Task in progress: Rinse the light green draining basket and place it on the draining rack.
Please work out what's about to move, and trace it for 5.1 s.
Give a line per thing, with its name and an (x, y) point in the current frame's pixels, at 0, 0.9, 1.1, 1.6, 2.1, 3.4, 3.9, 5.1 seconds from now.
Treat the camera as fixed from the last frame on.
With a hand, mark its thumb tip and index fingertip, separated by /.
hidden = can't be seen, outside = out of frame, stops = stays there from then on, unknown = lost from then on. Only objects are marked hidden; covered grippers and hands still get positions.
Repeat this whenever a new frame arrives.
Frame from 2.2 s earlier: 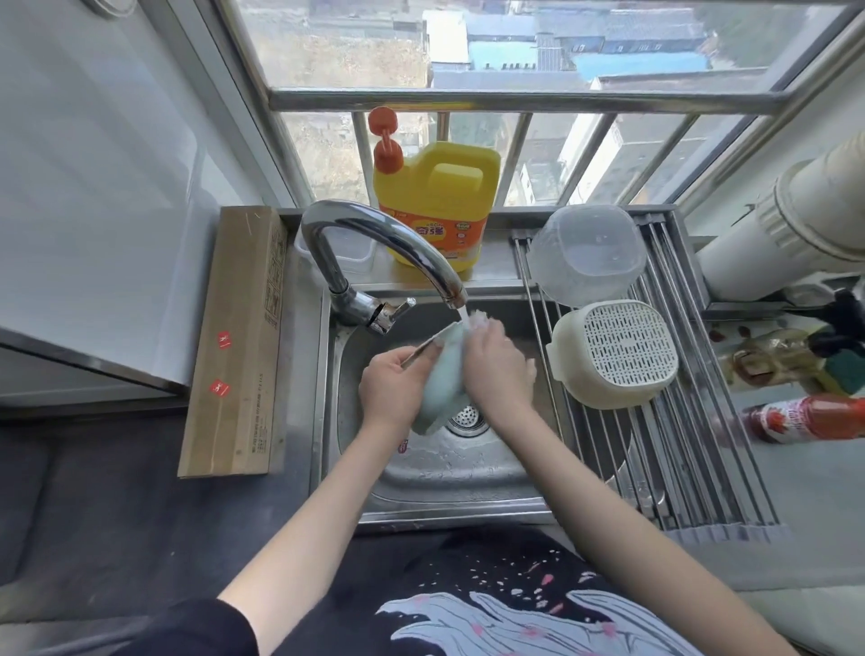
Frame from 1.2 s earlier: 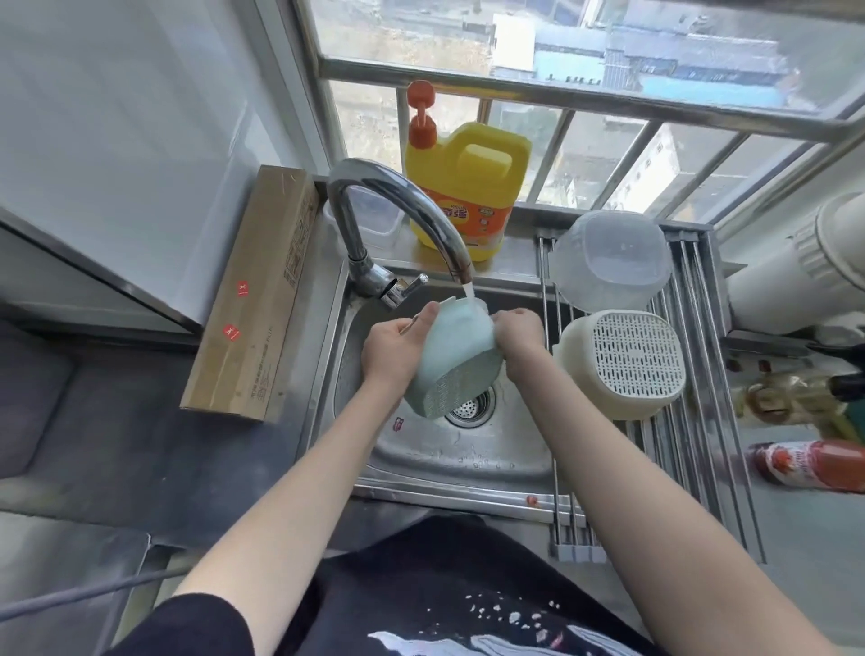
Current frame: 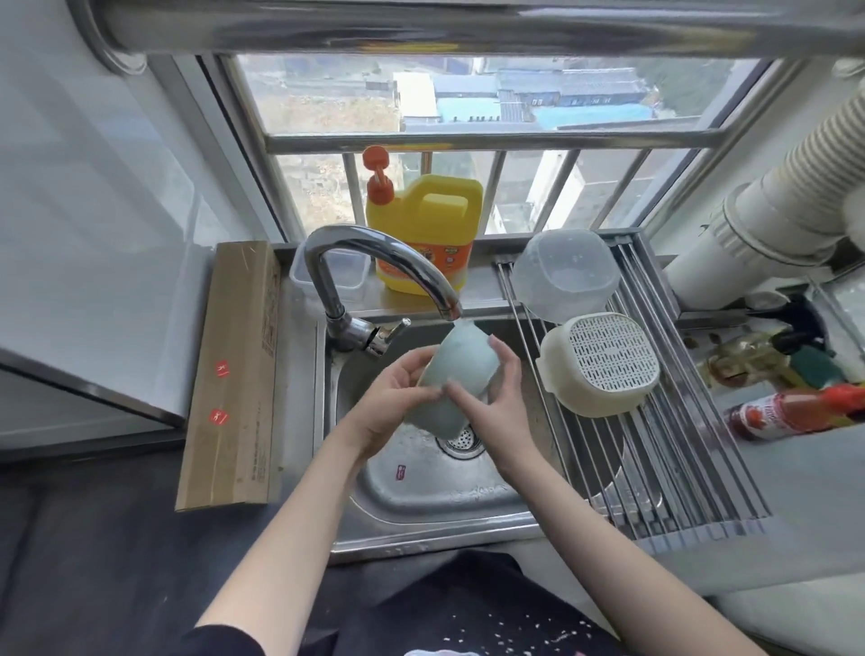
light green draining basket: (456, 377) (429, 388) (435, 384) (430, 388) (432, 392) (446, 385) (454, 379) (443, 372)
left hand: (450, 392)/(456, 357) (430, 344)/(413, 389) (420, 355)/(418, 394) (423, 343)/(417, 386) (430, 336)/(411, 383) (455, 326)/(464, 339) (412, 339)/(420, 345) (390, 354)/(390, 365)
right hand: (440, 385)/(482, 335) (440, 354)/(461, 327) (437, 355)/(466, 332) (450, 404)/(456, 359) (456, 380)/(454, 351) (458, 336)/(466, 327) (475, 326)/(458, 346) (522, 337)/(482, 343)

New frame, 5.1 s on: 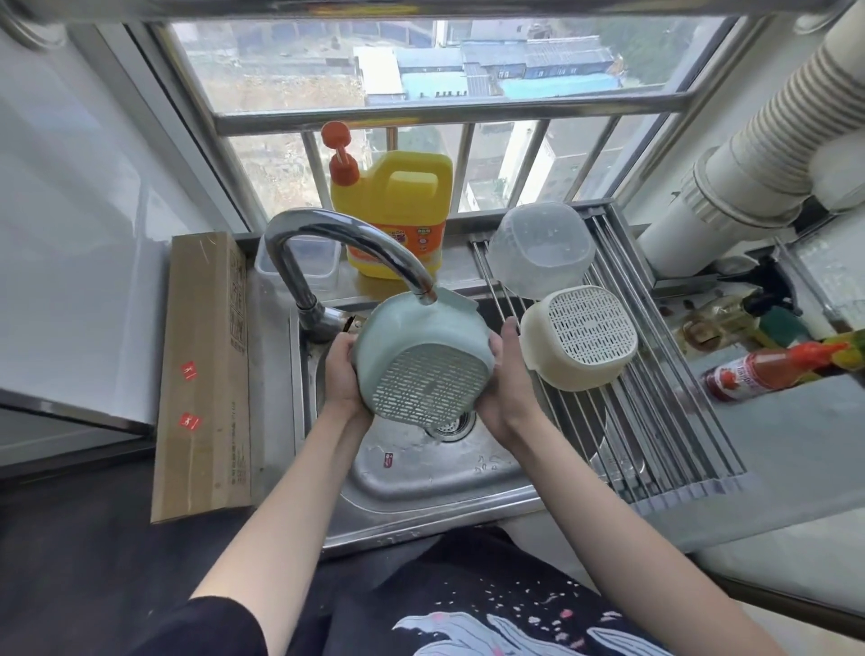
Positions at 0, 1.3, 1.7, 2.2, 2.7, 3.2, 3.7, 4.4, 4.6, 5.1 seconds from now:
light green draining basket: (423, 358) (444, 360) (437, 354) (447, 345) (431, 347) (429, 354) (449, 349) (461, 344) (464, 343) (472, 340)
left hand: (368, 343)/(368, 355) (392, 350)/(418, 349) (420, 330)/(430, 334) (388, 337)/(429, 344) (371, 363)/(396, 369) (381, 387)/(398, 395) (407, 340)/(415, 362) (422, 379)/(421, 348) (419, 389)/(426, 362) (429, 358)/(430, 339)
right hand: (502, 317)/(461, 326) (479, 322)/(467, 354) (492, 336)/(454, 359) (502, 338)/(468, 342) (496, 340)/(451, 333) (470, 327)/(450, 327) (434, 395)/(428, 397) (410, 375)/(399, 339) (425, 390)/(410, 365) (446, 358)/(424, 363)

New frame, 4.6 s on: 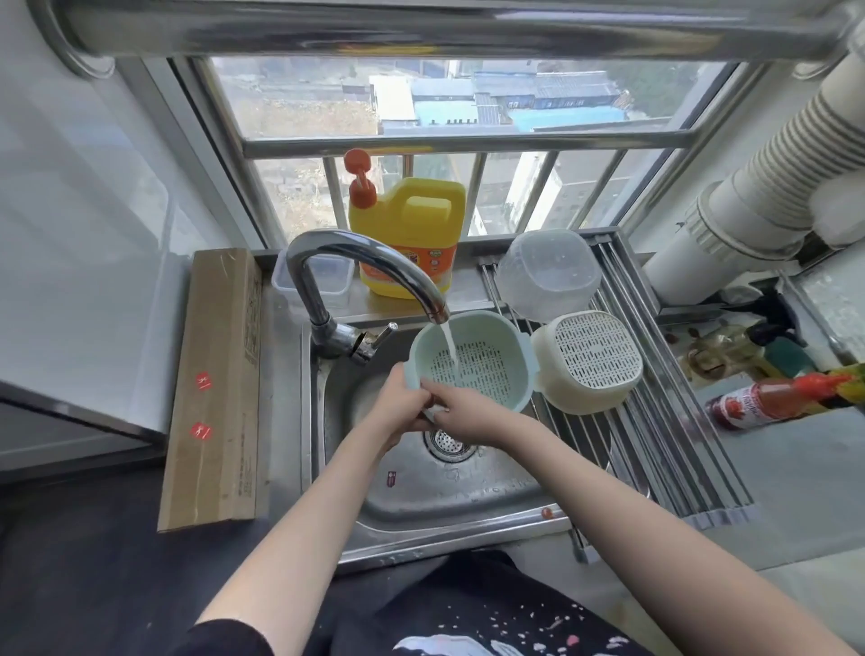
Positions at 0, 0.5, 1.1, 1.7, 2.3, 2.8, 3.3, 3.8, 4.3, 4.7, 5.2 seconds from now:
light green draining basket: (472, 363) (480, 359) (451, 354) (462, 385) (467, 430) (485, 418) (445, 413) (466, 415) (446, 422) (457, 440) (481, 446)
left hand: (426, 405)/(434, 380) (437, 376)/(438, 357) (405, 378)/(408, 341) (419, 351)/(419, 372) (382, 311)/(397, 313) (386, 342)/(395, 382) (430, 454)/(407, 384) (373, 449)/(351, 381) (413, 442)/(395, 391) (425, 421)/(410, 440) (446, 402)/(422, 463)
right hand: (432, 407)/(418, 382) (453, 376)/(431, 380) (470, 398)/(478, 396) (475, 386)/(477, 389) (514, 415)/(498, 419) (531, 408)/(493, 407) (490, 440)/(496, 369) (485, 449)/(509, 395) (462, 431)/(494, 371) (496, 393)/(498, 406) (530, 399)/(537, 425)

